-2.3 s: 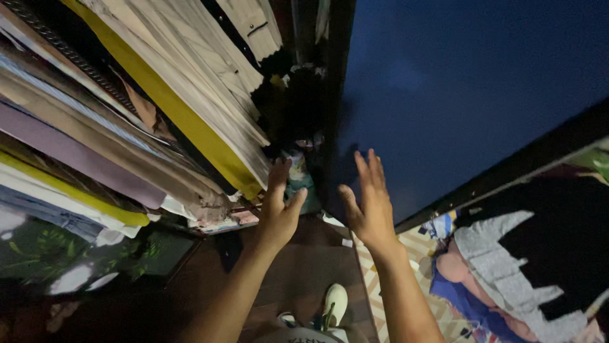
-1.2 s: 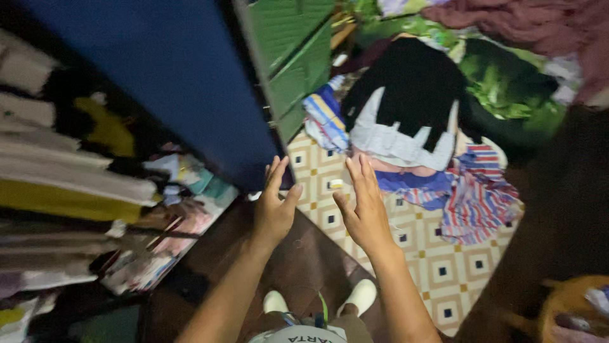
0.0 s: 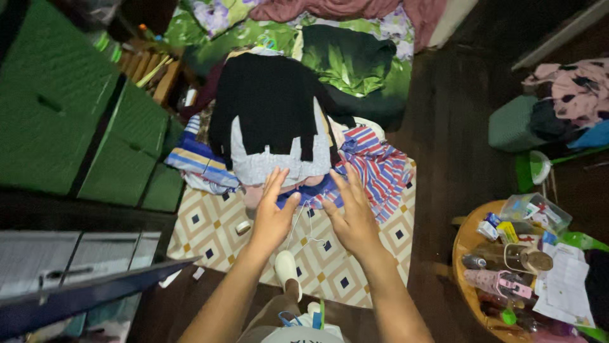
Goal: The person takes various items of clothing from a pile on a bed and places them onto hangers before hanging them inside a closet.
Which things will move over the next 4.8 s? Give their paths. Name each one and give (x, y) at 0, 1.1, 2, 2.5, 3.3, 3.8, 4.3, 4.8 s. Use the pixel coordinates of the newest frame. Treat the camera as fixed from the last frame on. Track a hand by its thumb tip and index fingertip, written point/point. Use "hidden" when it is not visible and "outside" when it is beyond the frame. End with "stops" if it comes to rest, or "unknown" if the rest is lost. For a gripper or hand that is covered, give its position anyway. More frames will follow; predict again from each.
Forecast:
black gold-buttoned top on white hanger: (270, 103) (270, 103) (270, 103) (270, 103) (270, 103) (270, 103) (264, 100) (309, 93)
left hand: (298, 197)/(287, 169) (378, 93)/(365, 71) (362, 29)/(350, 17) (333, 15)/(321, 10) (296, 42)/(283, 46) (278, 53)/(257, 53) (279, 49)/(272, 43) (310, 32)/(305, 28)
right hand: (322, 202)/(332, 172) (395, 82)/(397, 55) (376, 19)/outside outside outside outside (309, 4)/outside outside

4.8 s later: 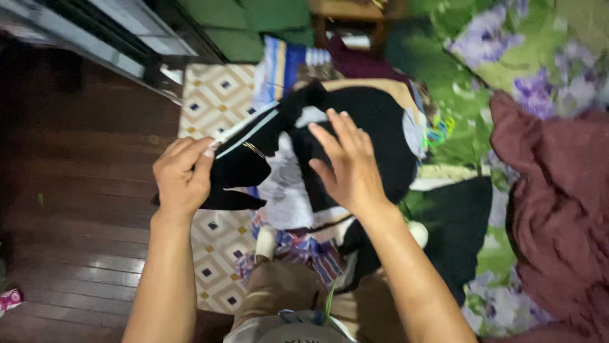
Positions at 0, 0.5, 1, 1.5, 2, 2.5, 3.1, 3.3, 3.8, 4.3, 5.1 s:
black gold-buttoned top on white hanger: (245, 160) (215, 252) outside outside outside outside outside outside outside outside outside
left hand: (208, 150)/(210, 141) (101, 288)/(95, 257) outside outside outside outside outside outside outside outside outside
right hand: (314, 163)/(315, 126) (258, 279)/(264, 272) outside outside outside outside outside outside outside outside outside

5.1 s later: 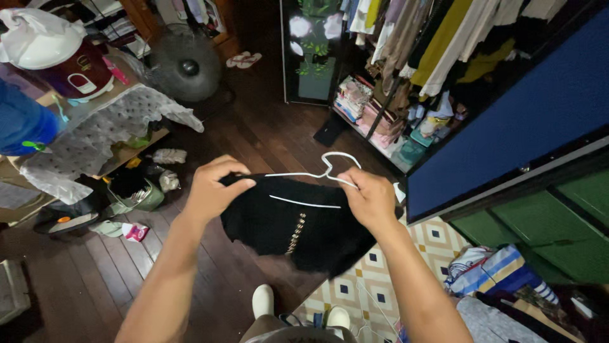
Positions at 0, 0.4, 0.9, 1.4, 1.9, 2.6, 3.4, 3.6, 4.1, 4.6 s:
black gold-buttoned top on white hanger: (300, 221) (336, 194) (338, 189) (332, 215) (316, 185) (313, 132) (311, 109) (308, 128) (317, 86) (330, 55)
left hand: (250, 183)/(246, 174) (251, 216)/(240, 222) (272, 185)/(267, 180) (294, 172)/(287, 174) (275, 147)/(268, 151) (262, 132)/(261, 138) (264, 110)/(269, 121) (291, 114)/(294, 120) (302, 121)/(302, 114) (302, 68)/(304, 59)
right hand: (340, 179)/(343, 178) (397, 147)/(402, 147) (401, 151)/(404, 151) (368, 157)/(369, 154) (391, 179)/(390, 172) (321, 147)/(355, 132) (273, 183)/(278, 161) (324, 121)/(327, 105) (345, 44)/(351, 42) (357, 29)/(360, 16)

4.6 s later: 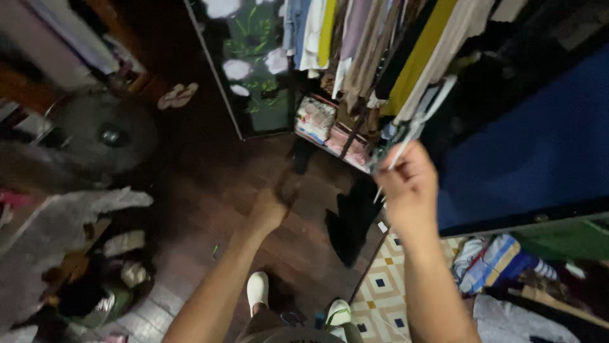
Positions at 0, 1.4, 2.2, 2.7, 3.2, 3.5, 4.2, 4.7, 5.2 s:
black gold-buttoned top on white hanger: (357, 217) (353, 205) (376, 195) (370, 184) (364, 174) (386, 136) (424, 69) outside hidden
left hand: (297, 184)/(293, 166) (307, 171)/(299, 176) (311, 137)/(316, 131) (343, 200)/(345, 164) (354, 155)/(360, 133) (395, 111)/(395, 101) outside outside unknown
right hand: (380, 171)/(386, 164) (486, 205)/(480, 203) (471, 204)/(468, 203) (381, 156)/(392, 140) (377, 122)/(398, 111) (422, 98)/(435, 80) (498, 78)/(502, 52) (559, 45)/(558, 25) (556, 29)/(572, 10)

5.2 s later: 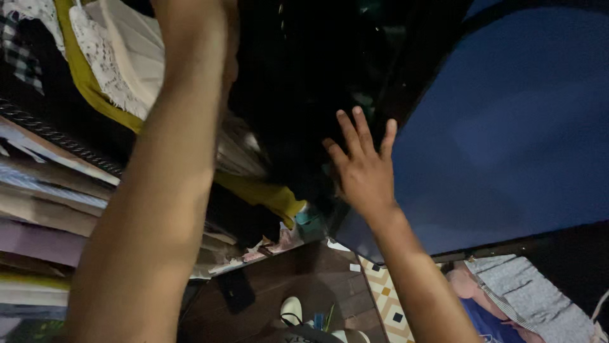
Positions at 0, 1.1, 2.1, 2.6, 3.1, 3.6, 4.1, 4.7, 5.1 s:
black gold-buttoned top on white hanger: hidden (258, 113) (245, 126) (245, 126) (245, 126) hidden hidden hidden hidden
right hand: (332, 161)/(328, 141) (161, 39)/outside (363, 252)/(381, 204) (427, 333)/(451, 289) outside outside outside outside outside

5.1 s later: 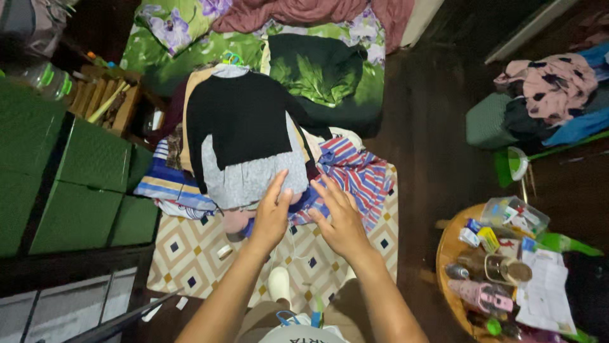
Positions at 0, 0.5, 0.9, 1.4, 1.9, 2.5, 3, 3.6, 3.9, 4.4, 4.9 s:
black sweater with grey collar and hem on hanger: (245, 122) (245, 122) (245, 122) (245, 122) (245, 122) (245, 122) (245, 122) (253, 108) (274, 106) (281, 95) (286, 82)
left hand: (288, 192)/(285, 172) (320, 132)/(310, 117) (339, 108)/(328, 96) (329, 52)/(321, 46) (304, 36)/(296, 36) (280, 54)/(271, 57) (259, 73)/(251, 67) (279, 59)/(276, 56) (301, 64)/(297, 62) (312, 60)/(307, 59) (323, 54)/(314, 58)
right hand: (311, 212)/(313, 182) (351, 139)/(350, 111) (371, 107)/(367, 81) (348, 46)/(342, 22) (312, 18)/(303, 1) (287, 2)/outside (281, 20)/(268, 12) (295, 58)/(284, 54) (298, 68)/(287, 66) (304, 64)/(300, 66) (308, 31)/(306, 34)

